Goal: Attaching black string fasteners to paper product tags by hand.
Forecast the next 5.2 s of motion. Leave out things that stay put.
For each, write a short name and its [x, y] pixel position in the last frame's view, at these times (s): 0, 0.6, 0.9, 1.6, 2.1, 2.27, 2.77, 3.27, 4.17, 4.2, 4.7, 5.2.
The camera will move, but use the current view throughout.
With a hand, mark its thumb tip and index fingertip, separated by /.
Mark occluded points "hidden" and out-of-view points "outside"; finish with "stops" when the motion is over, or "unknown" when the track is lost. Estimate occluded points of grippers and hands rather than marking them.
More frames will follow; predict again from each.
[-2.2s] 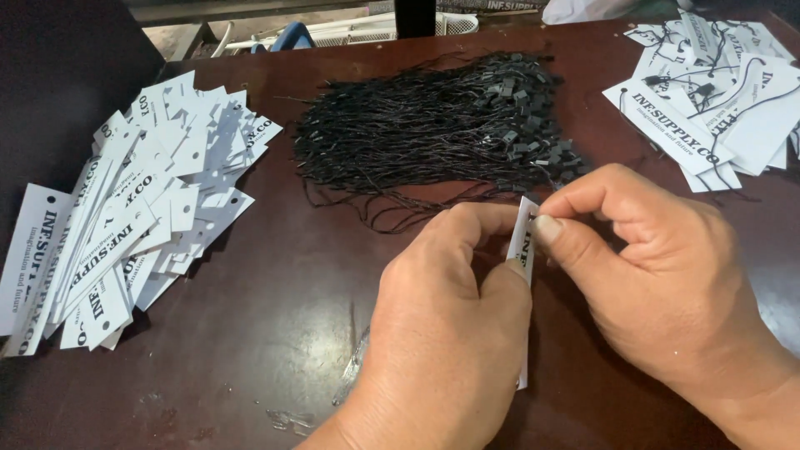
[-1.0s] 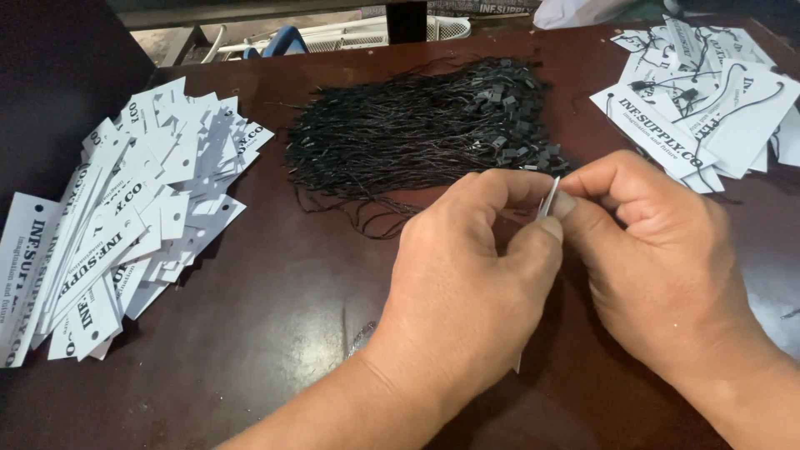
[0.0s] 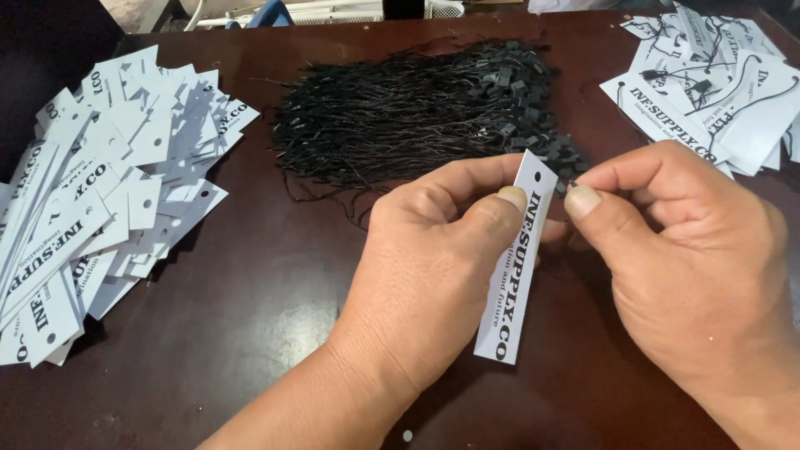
white paper product tag: [516, 256] [521, 282] [526, 292] [546, 291] [629, 315] [626, 323] [602, 241] [617, 216] hidden hidden hidden [775, 155]
black string fastener: [569, 188] hidden hidden hidden [558, 186] [558, 187] [560, 174] [564, 159] hidden hidden hidden hidden
left hand: [520, 196]/[550, 175] [542, 212]/[567, 193] [548, 225]/[567, 201] [537, 203]/[569, 203] [536, 219]/[522, 231] [538, 224]/[515, 230] [492, 174]/[504, 190] [470, 161]/[471, 180] [566, 264]/[546, 281] [571, 272]/[551, 287] [504, 181]/[491, 200] [417, 155]/[419, 166]
right hand: [577, 192]/[581, 195] [574, 202]/[575, 207] [574, 205]/[576, 212] [569, 205]/[572, 213] [567, 217]/[549, 230] [590, 219]/[542, 233] [592, 194]/[585, 185] [645, 163]/[658, 156] unknown

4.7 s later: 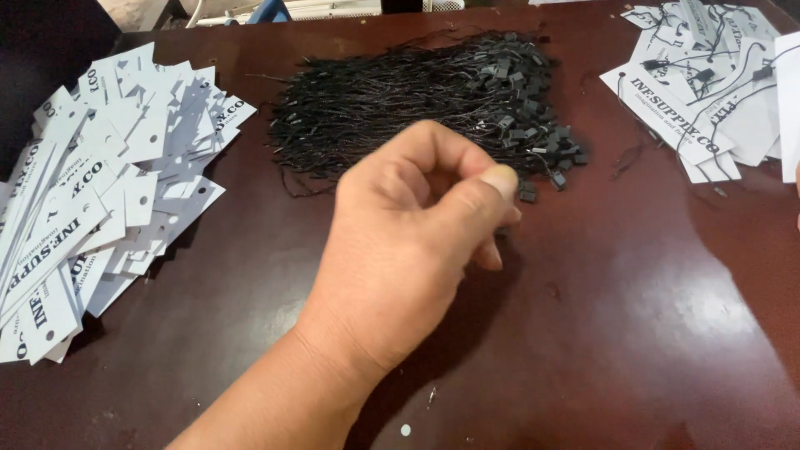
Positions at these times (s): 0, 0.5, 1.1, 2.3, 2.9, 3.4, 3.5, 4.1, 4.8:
black string fastener: hidden [495, 219] hidden [522, 222] [531, 224] [550, 200] [555, 204] [595, 148] [558, 204]
left hand: [501, 177]/[488, 196] [413, 151]/[415, 162] [491, 232]/[468, 258] [470, 225]/[445, 246] [490, 247]/[477, 268] [523, 232]/[538, 158] [525, 228]/[545, 184] [415, 168]/[416, 181] [499, 192]/[492, 202]

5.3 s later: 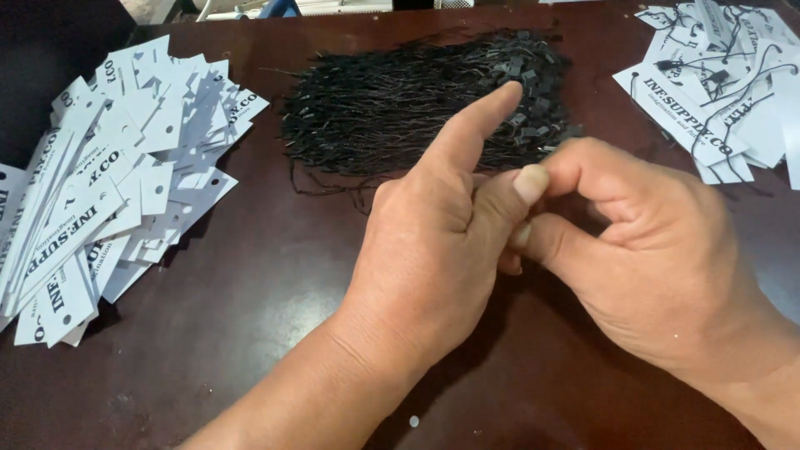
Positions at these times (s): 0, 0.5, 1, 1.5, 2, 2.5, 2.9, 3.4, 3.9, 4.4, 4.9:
white paper product tag: hidden hidden hidden hidden hidden hidden outside [258, 179] [444, 231] [530, 267] [524, 281]
black string fastener: [528, 215] [522, 201] [512, 194] [563, 247] [564, 248] [565, 249] [565, 250] [562, 256] [554, 256] [551, 256] [539, 250]
left hand: [536, 176]/[521, 96] [510, 184]/[518, 160] [496, 162]/[498, 139] [185, 122]/[155, 109] [194, 152]/[147, 139] [75, 52]/[63, 90] outside [193, 174]/[152, 96] [391, 186]/[390, 154] [523, 194]/[530, 201] [510, 208]/[521, 206]
right hand: [508, 221]/[513, 224] [524, 209]/[521, 197] [533, 197]/[536, 201] [589, 148]/[590, 158] [588, 151]/[589, 165] [590, 151]/[589, 164] [589, 157]/[585, 172] [578, 169]/[573, 188] [552, 190]/[551, 212] [549, 194]/[544, 213] [541, 194]/[540, 218]

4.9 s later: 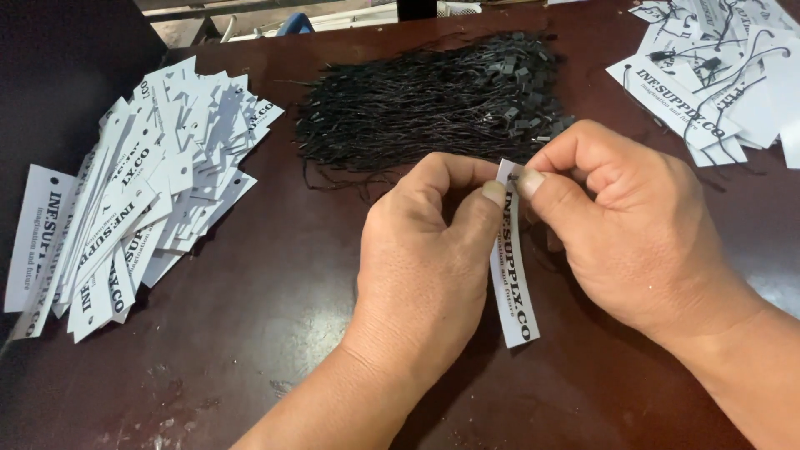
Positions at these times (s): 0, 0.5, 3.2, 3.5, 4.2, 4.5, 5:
white paper product tag: [512, 256] [569, 281] outside outside [787, 50] [737, 54] [766, 60]
black string fastener: [530, 231] hidden [732, 129] hidden hidden hidden hidden
left hand: [496, 189]/[508, 189] [506, 195]/[505, 200] [526, 237]/[514, 256] [520, 243]/[509, 257] [527, 251]/[518, 261] [529, 248]/[522, 258] [507, 232]/[499, 255]
right hand: [530, 179]/[530, 201] [522, 190]/[517, 202] outside outside [738, 126]/[776, 69] [714, 134]/[729, 79] [755, 107]/[763, 73]

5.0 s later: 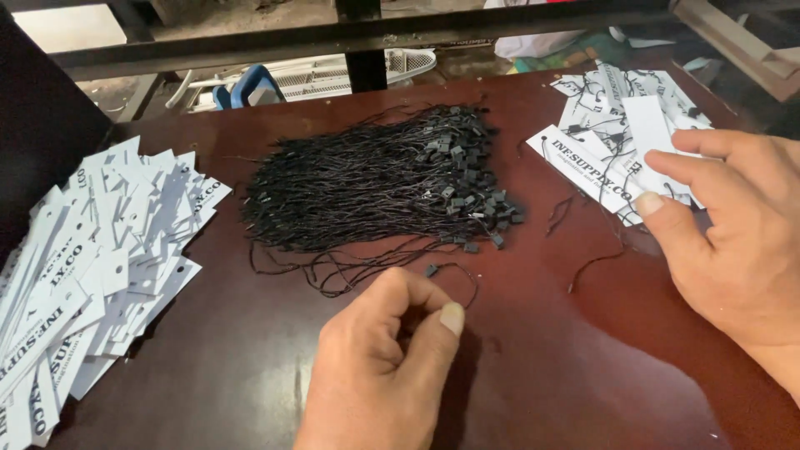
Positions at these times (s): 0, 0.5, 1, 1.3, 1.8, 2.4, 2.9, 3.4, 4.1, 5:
black string fastener: [470, 285] [470, 285] [470, 285] [470, 285] [470, 285] [430, 327] [461, 330] [489, 279] [498, 274] [492, 214]
left hand: [447, 314]/[440, 338] [263, 261]/[268, 268] [301, 270]/[309, 278] [310, 278]/[314, 286] [315, 282]/[321, 290] [320, 283]/[321, 298] [415, 318]/[413, 298] [509, 298]/[500, 226] [495, 292]/[498, 296] [386, 222]/[389, 239]
right hand: [652, 188]/[654, 161] [584, 244]/[560, 234] [497, 279]/[469, 260] [483, 288]/[466, 264] [477, 292]/[468, 268] [468, 283]/[458, 274] [499, 262]/[503, 272] [506, 259]/[499, 253] [523, 244]/[527, 237] [580, 201]/[581, 196]

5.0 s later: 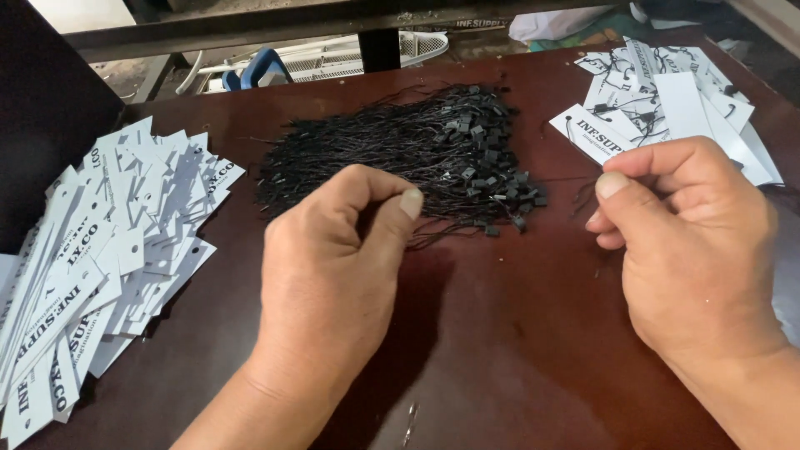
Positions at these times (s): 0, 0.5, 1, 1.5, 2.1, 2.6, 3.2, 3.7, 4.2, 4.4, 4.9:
white paper product tag: hidden hidden hidden hidden hidden [112, 240] [112, 240] [112, 240] [136, 252] [135, 246] [230, 234]
black string fastener: [525, 185] [474, 200] [478, 211] [482, 220] [471, 235] [425, 269] [433, 288] [445, 255] stops
left hand: [406, 198]/[409, 217] [314, 205]/[327, 205] [310, 204]/[328, 197] [343, 230]/[356, 208] [381, 248]/[397, 233] [422, 278]/[423, 188] [418, 282]/[445, 222] [186, 271]/[124, 252] [153, 248]/[152, 228] [184, 236]/[144, 215] [282, 244]/[249, 206]
right hand: [611, 178]/[612, 172] [604, 191]/[598, 182] [605, 197]/[594, 187] [608, 196]/[595, 182] [559, 217]/[543, 190] [433, 289]/[427, 267] [439, 289]/[447, 296] [458, 263]/[465, 276] stops

